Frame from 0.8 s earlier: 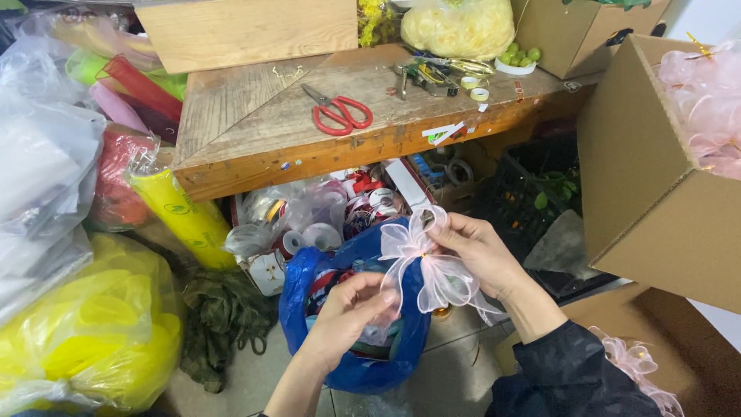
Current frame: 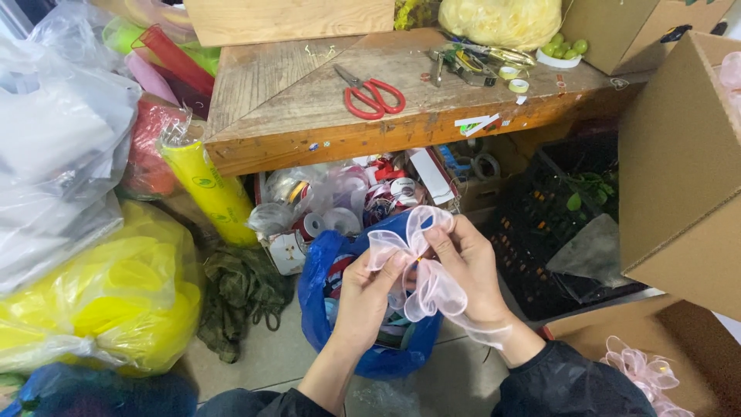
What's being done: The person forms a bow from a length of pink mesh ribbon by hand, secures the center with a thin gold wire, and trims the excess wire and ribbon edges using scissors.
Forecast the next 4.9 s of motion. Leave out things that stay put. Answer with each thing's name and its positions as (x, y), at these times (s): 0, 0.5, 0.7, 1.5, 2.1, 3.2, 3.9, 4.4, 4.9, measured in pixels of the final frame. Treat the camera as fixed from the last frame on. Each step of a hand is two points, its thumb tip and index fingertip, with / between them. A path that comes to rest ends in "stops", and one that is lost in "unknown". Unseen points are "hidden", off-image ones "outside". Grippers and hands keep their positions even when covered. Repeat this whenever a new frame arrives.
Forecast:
pink mesh ribbon bow: (418, 261) (412, 261) (414, 251) (430, 235) (444, 222) (347, 261) (394, 264) (479, 297) (478, 267)
red-handled scissors: (367, 93) (367, 93) (367, 93) (367, 93) (367, 93) (362, 85) (489, 245) (465, 243) (443, 223)
left hand: (404, 257)/(411, 253) (416, 270)/(408, 251) (396, 258)/(399, 249) (398, 270)/(392, 248) (401, 301)/(408, 313) (317, 260)/(310, 253) (395, 266)/(410, 262) (393, 308)/(420, 310) (423, 295)/(429, 288)
right hand: (429, 231)/(430, 240) (411, 264)/(402, 253) (413, 257)/(411, 255) (425, 245)/(427, 248) (446, 227)/(444, 225) (377, 98)/(384, 90) (460, 282)/(483, 239) (467, 270)/(449, 218) (461, 234)/(441, 197)

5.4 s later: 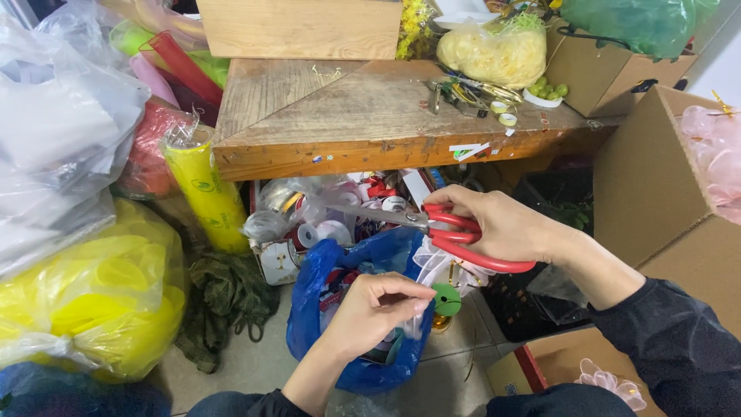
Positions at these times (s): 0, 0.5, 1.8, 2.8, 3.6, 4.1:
pink mesh ribbon bow: (449, 269) (447, 274) (388, 265) (388, 269) (409, 283) (430, 306)
red-handled scissors: (438, 228) (429, 233) (448, 343) (446, 341) (452, 337) (472, 258)
left hand: (427, 305)/(435, 292) (422, 307)/(436, 294) (406, 304)/(396, 237) (411, 300)/(391, 235) (421, 314)/(412, 250) (436, 338)/(444, 268)
right hand: (442, 246)/(425, 208) (441, 250)/(419, 217) (452, 350)/(425, 344) (451, 341)/(424, 348) (460, 336)/(420, 339) (447, 275)/(459, 234)

